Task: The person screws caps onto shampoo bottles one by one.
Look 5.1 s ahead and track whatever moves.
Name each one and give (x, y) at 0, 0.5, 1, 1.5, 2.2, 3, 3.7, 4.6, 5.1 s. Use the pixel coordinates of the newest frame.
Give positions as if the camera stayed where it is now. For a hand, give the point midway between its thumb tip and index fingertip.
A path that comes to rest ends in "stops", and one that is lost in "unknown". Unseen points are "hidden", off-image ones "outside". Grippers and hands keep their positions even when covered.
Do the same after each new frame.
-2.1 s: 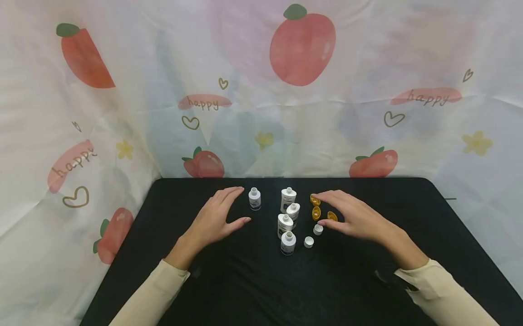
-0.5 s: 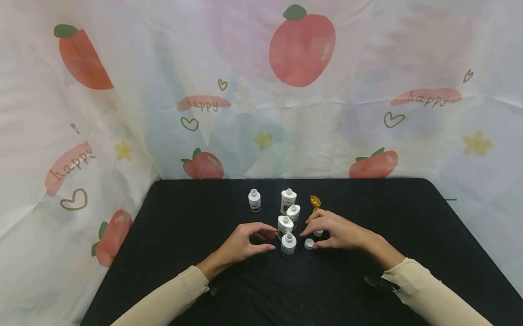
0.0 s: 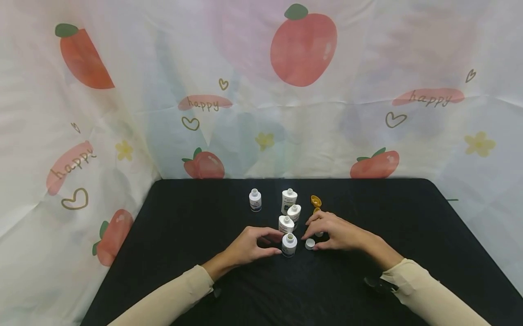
round white shampoo bottle: (289, 244) (290, 245) (291, 246) (292, 248) (286, 247) (268, 228) (258, 213) (251, 207) (249, 207)
white screw cap: (310, 244) (310, 245) (306, 246) (303, 248) (305, 243) (308, 233) (311, 216) (311, 200) (312, 195)
left hand: (291, 243) (295, 245) (297, 245) (301, 249) (296, 247) (279, 229) (269, 213) (262, 207) (260, 207)
right hand: (317, 243) (317, 245) (313, 246) (311, 247) (313, 243) (315, 233) (320, 218) (319, 201) (321, 198)

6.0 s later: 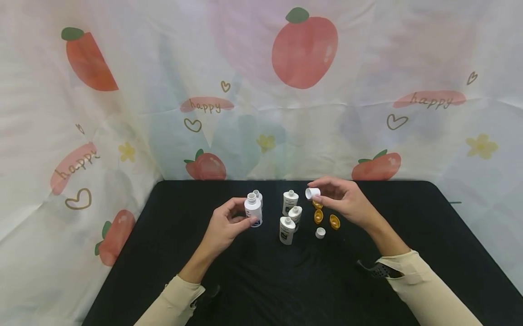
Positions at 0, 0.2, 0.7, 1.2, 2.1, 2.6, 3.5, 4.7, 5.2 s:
round white shampoo bottle: (253, 211) (254, 211) (259, 213) (265, 212) (274, 213) (278, 214) stops
white screw cap: (312, 193) (311, 192) (304, 190) (298, 188) (287, 190) (285, 191) (282, 198) stops
left hand: (263, 211) (265, 212) (270, 213) (275, 213) (284, 214) (288, 213) stops
right hand: (322, 194) (322, 194) (315, 192) (308, 189) (298, 190) (295, 191) (290, 200) (292, 203) (288, 204)

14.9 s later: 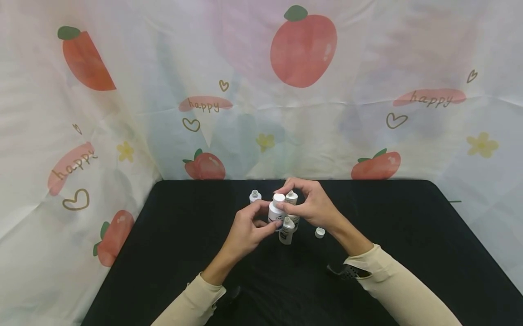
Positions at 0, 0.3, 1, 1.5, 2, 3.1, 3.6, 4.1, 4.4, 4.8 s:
round white shampoo bottle: (276, 214) (274, 212) (273, 215) (270, 214) (262, 221) (238, 239) (229, 246) (223, 255) (221, 258) (221, 259)
white screw cap: (279, 199) (276, 197) (274, 199) (271, 198) (263, 207) (237, 227) (227, 234) (222, 244) (219, 246) (218, 248)
left hand: (289, 215) (287, 213) (285, 216) (283, 215) (273, 219) (249, 238) (241, 244) (235, 253) (233, 256) (233, 258)
right hand: (287, 201) (284, 199) (283, 202) (281, 200) (273, 209) (246, 228) (238, 234) (233, 243) (230, 246) (229, 248)

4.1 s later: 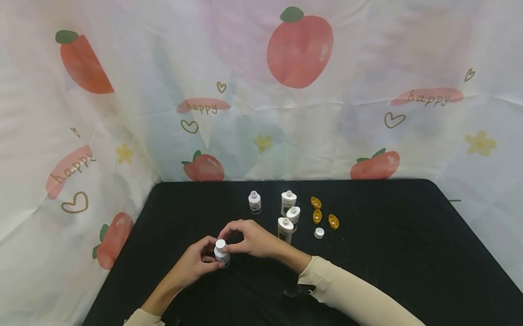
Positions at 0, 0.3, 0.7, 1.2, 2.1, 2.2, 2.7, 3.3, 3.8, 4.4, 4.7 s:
left hand: (234, 254) (232, 257) (232, 259) (232, 259) (226, 225) (228, 221) (241, 208) (246, 203) (252, 204) (260, 206) (263, 206)
right hand: (231, 244) (229, 247) (228, 249) (228, 251) (256, 241) (261, 237) (289, 218) (322, 214) (333, 224) (332, 229) (330, 230)

